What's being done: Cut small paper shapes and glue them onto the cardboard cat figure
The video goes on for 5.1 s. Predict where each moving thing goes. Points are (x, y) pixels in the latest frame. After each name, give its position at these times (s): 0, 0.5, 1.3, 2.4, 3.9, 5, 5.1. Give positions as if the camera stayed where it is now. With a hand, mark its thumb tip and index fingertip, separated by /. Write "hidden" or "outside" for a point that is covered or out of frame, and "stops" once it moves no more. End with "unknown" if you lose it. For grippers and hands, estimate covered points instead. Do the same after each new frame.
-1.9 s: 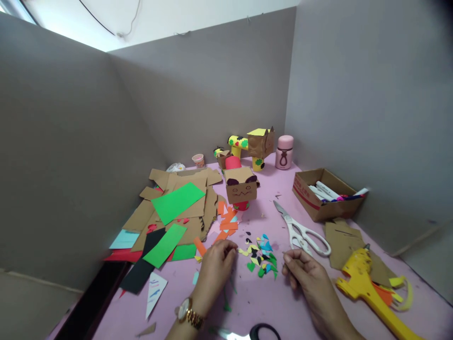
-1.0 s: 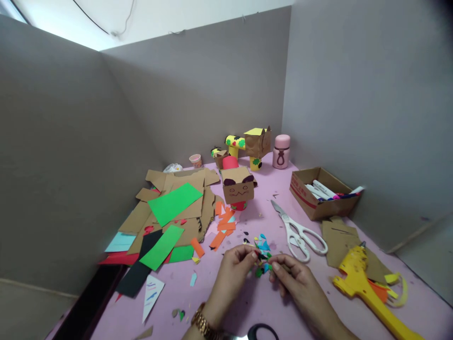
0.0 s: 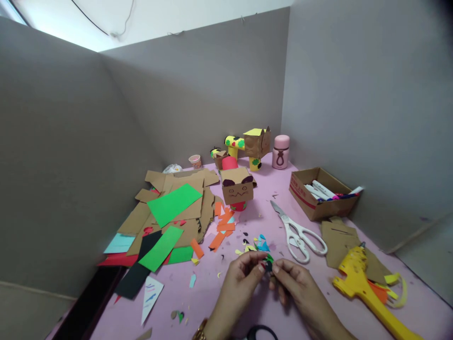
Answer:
small black paper heart: (268, 267) (267, 278) hidden hidden hidden hidden hidden
left hand: (267, 264)/(269, 258) (266, 275)/(265, 280) (233, 209)/(233, 214) (232, 207)/(235, 205) (245, 262)/(253, 268) (183, 288)/(180, 312) (180, 290)/(178, 315)
right hand: (269, 263)/(270, 279) (265, 270)/(267, 288) (253, 242)/(252, 250) (248, 202)/(250, 197) (265, 246)/(265, 253) (273, 265)/(273, 259) (275, 261)/(274, 256)

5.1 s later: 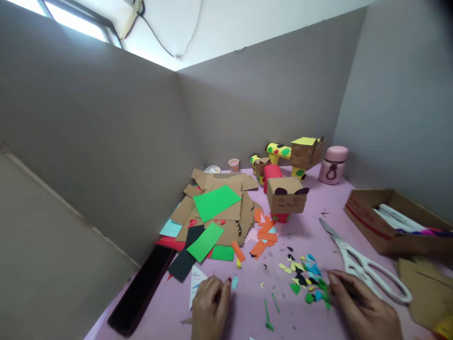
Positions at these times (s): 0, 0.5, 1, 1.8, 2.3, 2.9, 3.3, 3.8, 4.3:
small black paper heart: hidden hidden hidden hidden (308, 260) (290, 230) hidden hidden hidden
left hand: (227, 281)/(224, 304) (243, 289)/(243, 308) (293, 278)/(300, 279) (296, 268)/(304, 273) (307, 268)/(315, 264) (292, 233)/(289, 230) (271, 212)/(268, 208) unknown
right hand: (331, 283)/(328, 278) (341, 272)/(337, 270) (340, 270)/(336, 269) (334, 270)/(329, 270) (312, 259)/(306, 260) (289, 227)/(290, 232) (286, 212)/(285, 213) (286, 207)/(284, 207) (285, 205)/(284, 205)

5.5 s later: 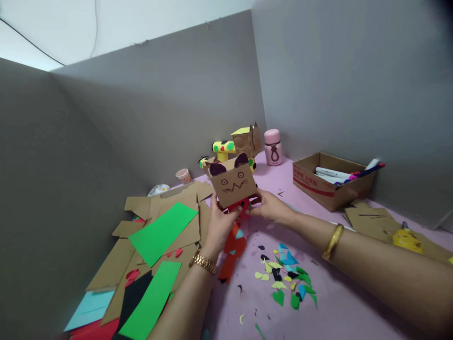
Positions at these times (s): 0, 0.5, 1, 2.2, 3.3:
cardboard cat figure with red body: (234, 186) (217, 180) (149, 277) (239, 201) (235, 204)
small black paper heart: hidden (232, 211) (210, 276) hidden hidden
left hand: (241, 206)/(231, 191) (232, 211)/(200, 181) (201, 291)/(157, 235) (242, 224)/(223, 197) (234, 226)/(229, 221)
right hand: (243, 208)/(240, 197) (238, 228)/(229, 201) (228, 315)/(218, 257) (248, 219)/(247, 216) (243, 224)/(243, 222)

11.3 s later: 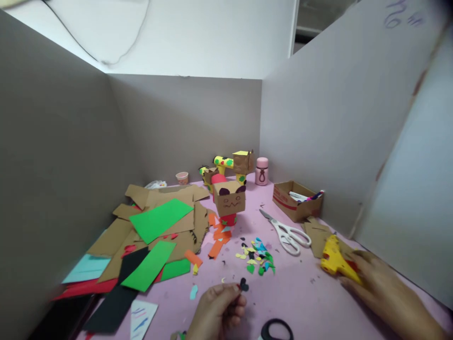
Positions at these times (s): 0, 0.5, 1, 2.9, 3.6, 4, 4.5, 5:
cardboard cat figure with red body: (229, 200) (229, 200) (229, 200) (233, 198) (251, 207) (252, 210) stops
small black paper heart: (243, 284) (251, 290) (254, 295) (248, 226) (259, 233) (260, 232) (258, 234) (257, 235)
yellow hot glue gun: (338, 261) (363, 248) stops
left hand: (244, 284)/(240, 296) (246, 292)/(246, 297) (247, 300)/(247, 301) (222, 183)/(232, 186) (238, 186)/(247, 191) (243, 191)/(252, 194) (240, 193)/(250, 195) (237, 193)/(249, 197)
right hand: (340, 270)/(338, 258) (255, 283)/(250, 288) (253, 287)/(251, 294) (248, 225)/(251, 229) (266, 236)/(268, 237) (273, 236)/(270, 236) (267, 237)/(266, 234) (264, 235)/(262, 228)

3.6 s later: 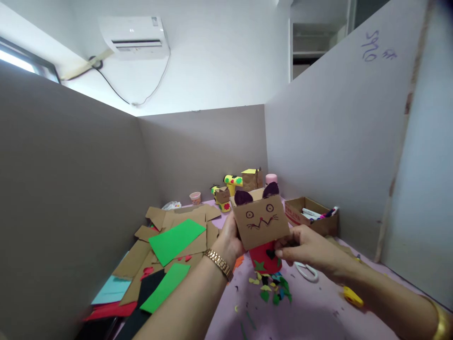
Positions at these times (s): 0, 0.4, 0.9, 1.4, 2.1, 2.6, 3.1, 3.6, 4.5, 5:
cardboard cat figure with red body: (261, 227) (263, 230) (260, 231) (260, 232) (260, 234) (260, 234) (260, 236) stops
right hand: (278, 257)/(280, 258) (285, 258)/(282, 257) (280, 258)/(279, 255) (277, 256)/(274, 248) (275, 255)/(275, 248) (270, 258)/(267, 236) (270, 263)/(265, 239) (268, 263)/(263, 239) (275, 265)/(266, 242) (273, 266)/(265, 241)

